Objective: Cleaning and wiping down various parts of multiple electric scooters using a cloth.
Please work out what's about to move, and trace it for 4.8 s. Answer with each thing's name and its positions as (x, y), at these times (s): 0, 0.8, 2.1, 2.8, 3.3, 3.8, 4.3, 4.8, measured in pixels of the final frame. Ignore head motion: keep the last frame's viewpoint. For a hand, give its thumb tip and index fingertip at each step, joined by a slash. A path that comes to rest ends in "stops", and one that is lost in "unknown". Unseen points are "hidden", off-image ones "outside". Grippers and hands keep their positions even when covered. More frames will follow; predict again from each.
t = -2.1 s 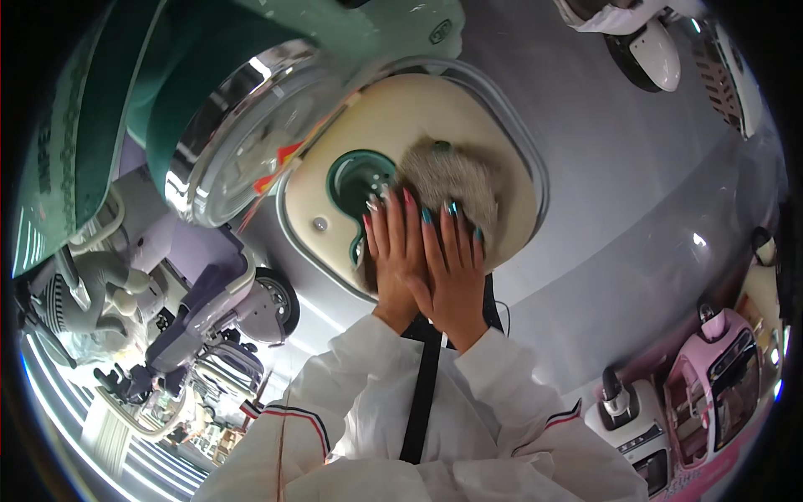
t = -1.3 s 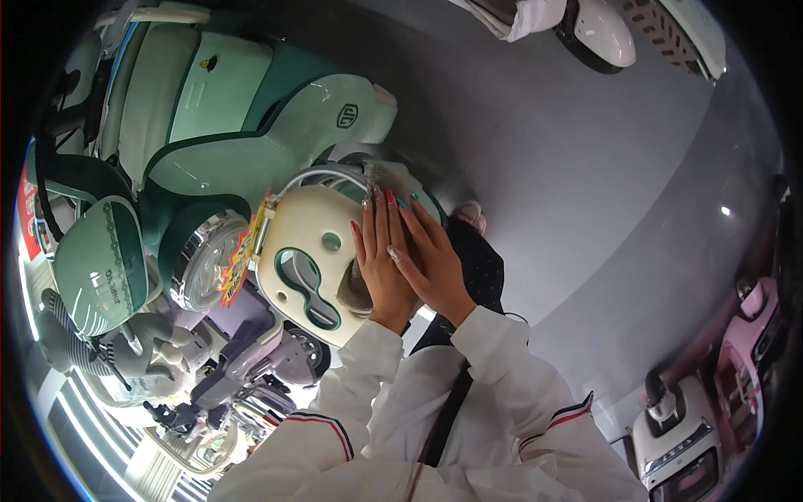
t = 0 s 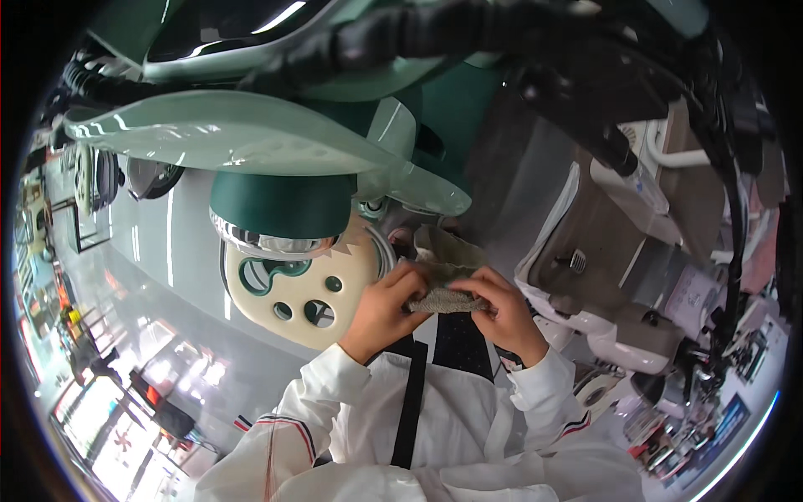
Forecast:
grey-brown cleaning cloth: (445, 274) (478, 346) (104, 101) (184, 76) (213, 124) (224, 193) (266, 197) (287, 229)
left hand: (429, 310)/(419, 292) (456, 360)/(459, 346) (186, 71)/(139, 72) (266, 109)/(184, 113) (204, 132)/(225, 102) (188, 228)/(231, 187) (266, 249)/(243, 220) (238, 171)/(234, 141)
right hand: (474, 310)/(457, 281) (512, 376)/(536, 357) (142, 117)/(117, 70) (275, 151)/(223, 108) (315, 224)/(238, 195) (292, 239)/(244, 210) (326, 270)/(306, 243) (269, 218)/(235, 160)

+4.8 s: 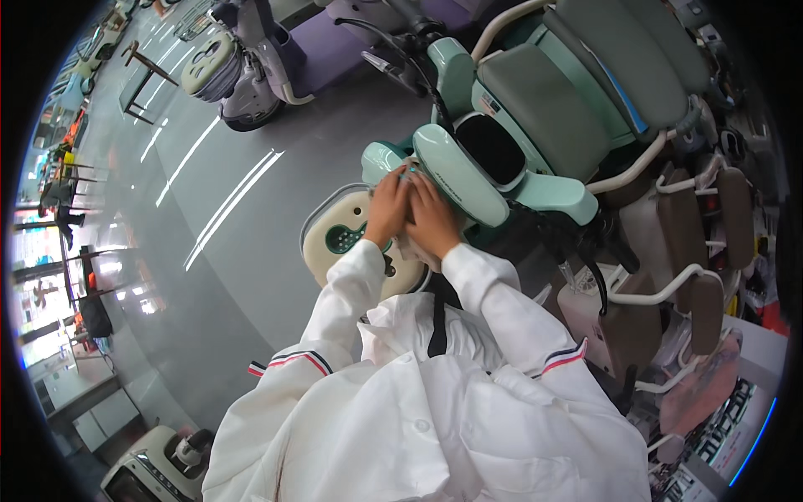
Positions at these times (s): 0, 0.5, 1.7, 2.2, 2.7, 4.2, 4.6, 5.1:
grey-brown cleaning cloth: (412, 226) (425, 214) (437, 223) (429, 228) (422, 232) (450, 243) (460, 297) (378, 313)
left hand: (411, 185)/(411, 168) (402, 176)/(401, 167) (452, 231)/(442, 206) (435, 245)/(438, 220) (419, 248)/(417, 222) (462, 260)/(473, 240) (450, 293)/(458, 276) (350, 322)/(349, 312)
right hand: (403, 215)/(410, 179) (426, 248)/(448, 223) (459, 217)/(453, 211) (430, 232)/(427, 225) (410, 237)/(427, 219) (458, 259)/(473, 242) (465, 304)/(465, 290) (395, 313)/(399, 288)

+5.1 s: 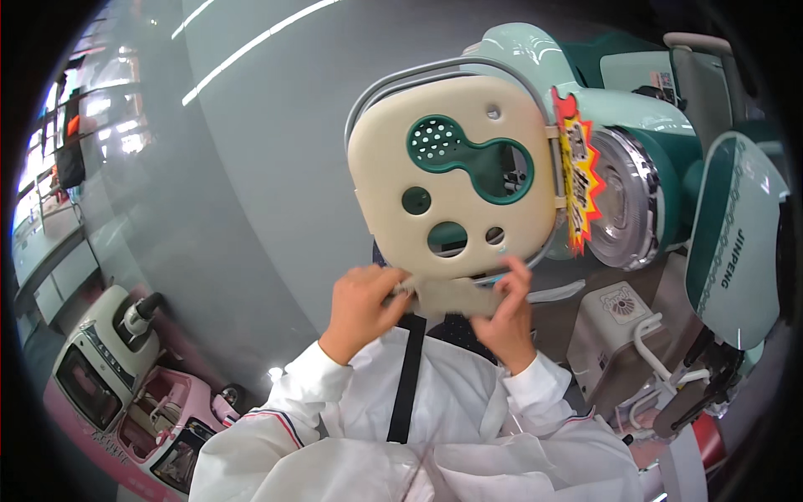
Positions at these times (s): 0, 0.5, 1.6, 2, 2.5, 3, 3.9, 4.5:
grey-brown cleaning cloth: (454, 297) (445, 247) (398, 92) (441, 188) (439, 212) (437, 203) (430, 213) (428, 198)
left hand: (401, 295)/(404, 279) (398, 256)/(401, 235) (312, 129)/(293, 105) (373, 267)/(378, 258) (416, 244)/(404, 203) (420, 233)/(404, 190) (394, 233)/(359, 198) (389, 232)/(381, 215)
right hand: (472, 299)/(505, 274) (471, 257)/(470, 228) (581, 148)/(605, 133) (514, 287)/(508, 270) (429, 256)/(458, 216) (424, 256)/(453, 212) (405, 273)/(408, 231) (419, 267)/(404, 224)

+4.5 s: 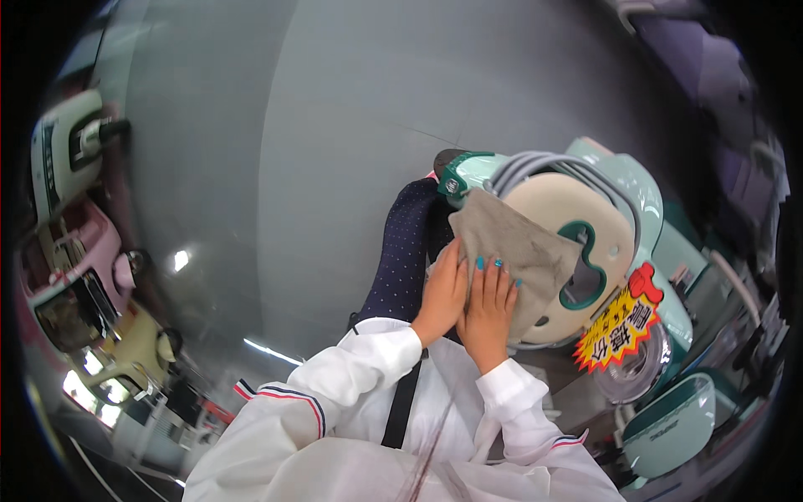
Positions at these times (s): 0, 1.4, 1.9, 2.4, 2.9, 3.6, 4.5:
grey-brown cleaning cloth: (512, 257) (509, 254) (502, 250) (507, 201) (500, 201) (496, 195) (495, 227)
left hand: (463, 261)/(459, 237) (488, 281)/(473, 242) (484, 286)/(482, 249) (490, 228)/(493, 204) (484, 231)/(488, 209) (477, 227)/(482, 207) (476, 286)/(470, 251)
right hand: (457, 300)/(478, 263) (481, 305)/(510, 269) (481, 296)/(502, 259) (472, 246)/(460, 210) (472, 259)/(470, 216) (467, 249)/(473, 214) (477, 281)/(491, 247)

